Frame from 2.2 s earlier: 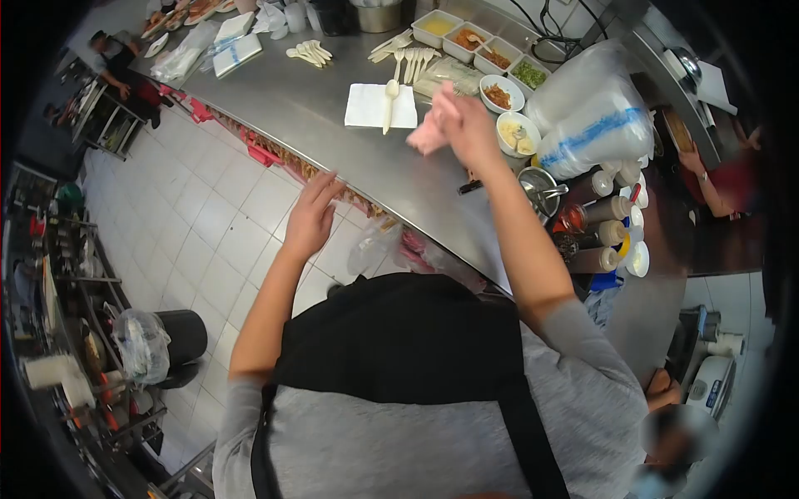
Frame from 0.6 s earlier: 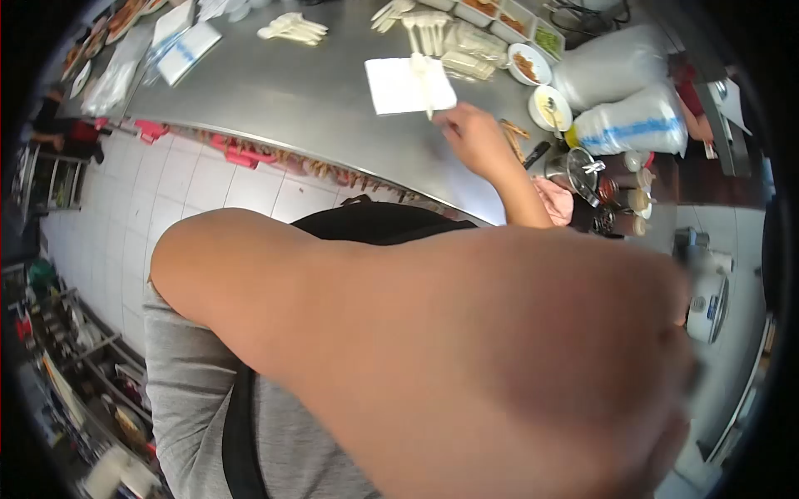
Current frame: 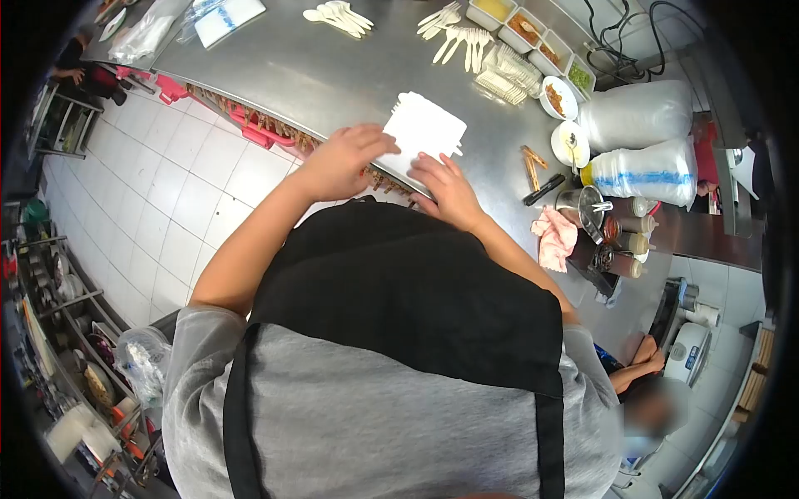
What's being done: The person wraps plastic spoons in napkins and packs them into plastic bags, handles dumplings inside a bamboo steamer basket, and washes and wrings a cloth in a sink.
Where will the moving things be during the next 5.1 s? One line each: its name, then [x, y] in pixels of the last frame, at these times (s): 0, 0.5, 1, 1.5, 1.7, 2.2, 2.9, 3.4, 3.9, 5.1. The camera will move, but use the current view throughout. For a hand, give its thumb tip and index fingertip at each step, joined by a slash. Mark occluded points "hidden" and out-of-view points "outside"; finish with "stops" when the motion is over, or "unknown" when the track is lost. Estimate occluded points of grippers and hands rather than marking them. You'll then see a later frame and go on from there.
white paper napkin: [421, 137] [417, 151] [411, 153] [430, 135] [428, 130] [429, 136] [447, 104] stops
cream plastic spoon and fork set: [437, 114] [418, 128] [414, 137] hidden hidden hidden hidden hidden hidden hidden
left hand: [364, 166]/[392, 149] [393, 173]/[405, 154] [378, 189]/[393, 172] [414, 122]/[419, 113] [418, 114]/[421, 104] [420, 123]/[421, 107] [220, 15]/[218, 10] [234, 10]/[233, 12] [200, 12]/[198, 9] [224, 47]/[224, 36]
right hand: [416, 197]/[414, 169] [426, 137]/[431, 124] [421, 148]/[425, 139] [429, 132]/[436, 131] [434, 128]/[443, 126] [438, 126]/[434, 104] [450, 113]/[443, 95] stops

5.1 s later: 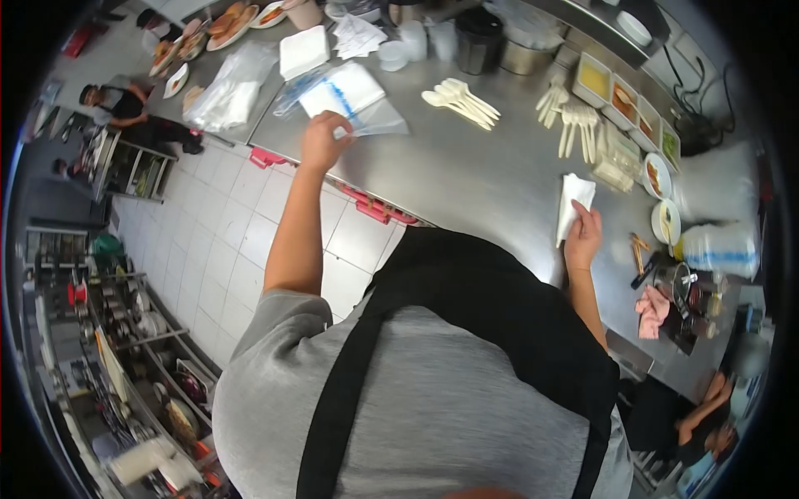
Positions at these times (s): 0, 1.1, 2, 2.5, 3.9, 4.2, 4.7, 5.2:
white paper napkin: [574, 203] [563, 203] [565, 208] [570, 218] [564, 204] [564, 204] [564, 204] [608, 243]
clear plastic bag: hidden hidden hidden hidden [503, 132] [525, 150] [538, 184] [549, 185]
clear plastic bag: [372, 119] hidden hidden hidden [390, 105] stops
left hand: [351, 138]/[349, 126] [455, 134]/[454, 130] [466, 138]/[465, 135] [313, 65]/[314, 59] [409, 92]/[403, 75] [558, 204]/[556, 190] [551, 192]/[555, 190] [569, 207]/[583, 205]
right hand: [580, 220]/[575, 203] [568, 239]/[569, 225] [572, 241]/[574, 232] [576, 248]/[578, 231] [548, 171]/[549, 173] [561, 202]/[563, 201] [580, 224]/[581, 224] [612, 264]/[618, 249]

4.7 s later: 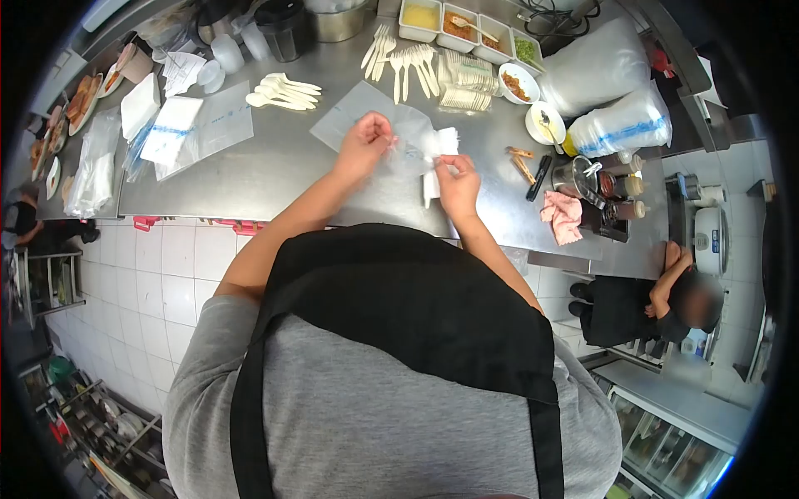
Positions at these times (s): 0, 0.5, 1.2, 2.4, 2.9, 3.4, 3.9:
white paper napkin: [437, 160] [477, 167] [419, 152] [389, 175] [369, 188] [340, 157] [84, 174]
clear plastic bag: [375, 140] [384, 135] [394, 126] [408, 180] [396, 187] [346, 160] [76, 159]
left hand: [391, 142]/[393, 138] [413, 149]/[430, 141] [422, 162]/[441, 145] [380, 134]/[369, 99] [359, 148]/[359, 143] [300, 154]/[300, 146] [78, 190]/[71, 200]
right hand: [436, 161]/[439, 160] [481, 189]/[482, 170] [422, 166]/[422, 155] [400, 196]/[389, 182] [387, 210]/[369, 198] [389, 205]/[383, 145] [363, 162]/[382, 110]

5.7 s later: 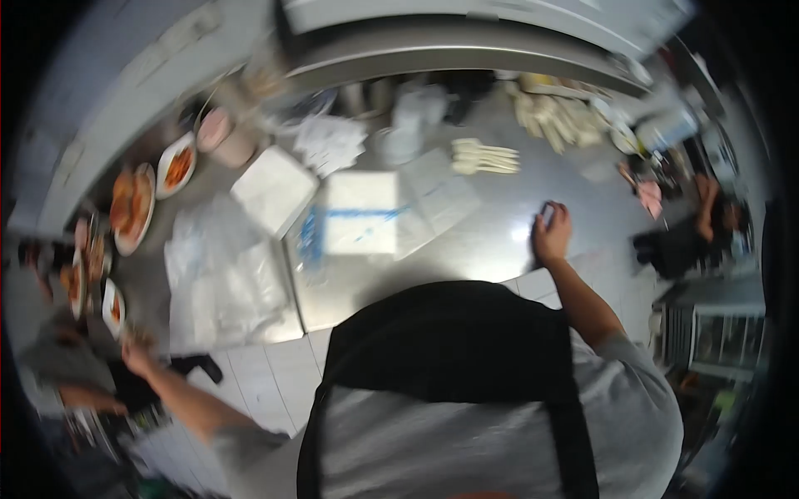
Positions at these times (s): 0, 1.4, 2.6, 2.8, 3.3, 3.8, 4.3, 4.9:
beige cloth: [137, 341] [684, 328] hidden hidden [641, 388] [670, 370] [694, 353] [709, 410]
left hand: [130, 336]/[130, 330] [674, 328]/[676, 325] [679, 331]/[679, 324] [678, 336]/[677, 329] [640, 383]/[637, 383] [619, 401]/[613, 399] [687, 359]/[687, 355] [709, 399]/[707, 399]
right hand: [541, 217]/[552, 203] [605, 413]/[604, 414] [661, 414]/[659, 415] [651, 422]/[650, 422] [682, 373]/[682, 370] [680, 346]/[678, 339] [680, 393]/[679, 389] [705, 415]/[704, 410]

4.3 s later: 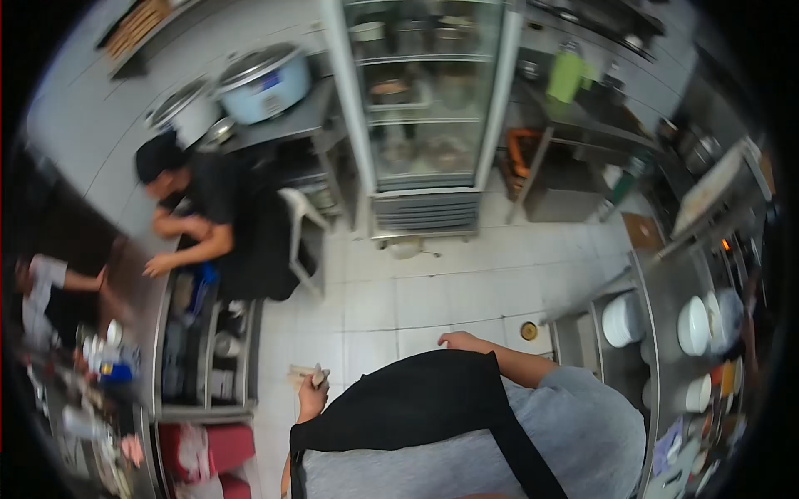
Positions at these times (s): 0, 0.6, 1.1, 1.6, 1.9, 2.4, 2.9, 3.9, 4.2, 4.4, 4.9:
beige cloth: [308, 375] [542, 230] [607, 175] [611, 111] [610, 87] [616, 101] [615, 95] stops
left hand: [329, 382]/[324, 375] [519, 217]/[521, 216] [594, 156]/[596, 161] [606, 93]/[609, 100] [610, 76]/[607, 77] [613, 89]/[612, 90] [614, 87]/[612, 89] [604, 86]/[607, 89] [604, 84]/[605, 88] [612, 87]/[611, 89] [603, 100]/[598, 95]
right hand: [440, 356]/[438, 345] [564, 221]/[549, 220] [622, 179]/[615, 178] [626, 174]/[626, 175] [633, 158]/[632, 158] [639, 107]/[637, 107] [612, 80]/[609, 78] [606, 82]/[607, 87] [608, 83]/[609, 86] stops

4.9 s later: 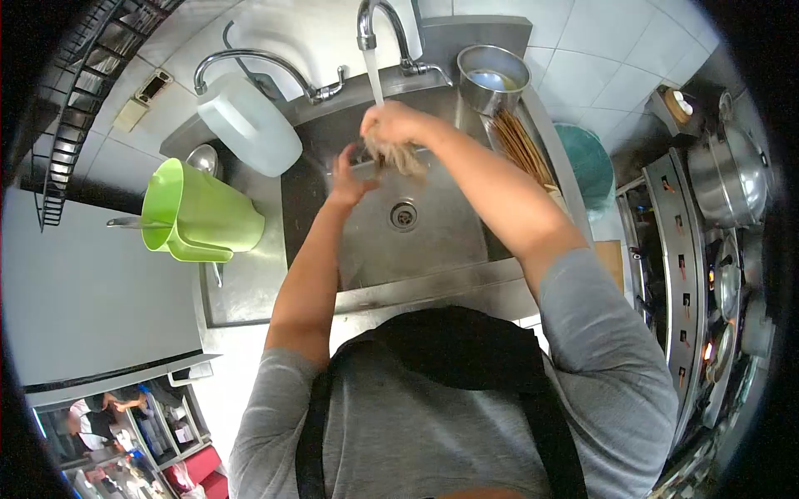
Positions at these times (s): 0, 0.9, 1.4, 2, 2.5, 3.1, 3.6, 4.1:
beige cloth: [395, 150] [410, 135] [408, 177] hidden hidden hidden [384, 203] hidden
left hand: [373, 176]/[363, 155] [398, 128]/[408, 115] [396, 145]/[412, 147] [398, 98]/[416, 103] [422, 158]/[428, 156] [422, 203]/[420, 198] [374, 180]/[359, 184] [401, 265]/[402, 260]
right hand: [375, 139]/[367, 130] [425, 63]/[422, 75] [429, 154]/[423, 158] [419, 124]/[434, 98] [366, 230]/[369, 220] [401, 194]/[374, 216] [400, 175]/[389, 180] [374, 215]/[367, 221]

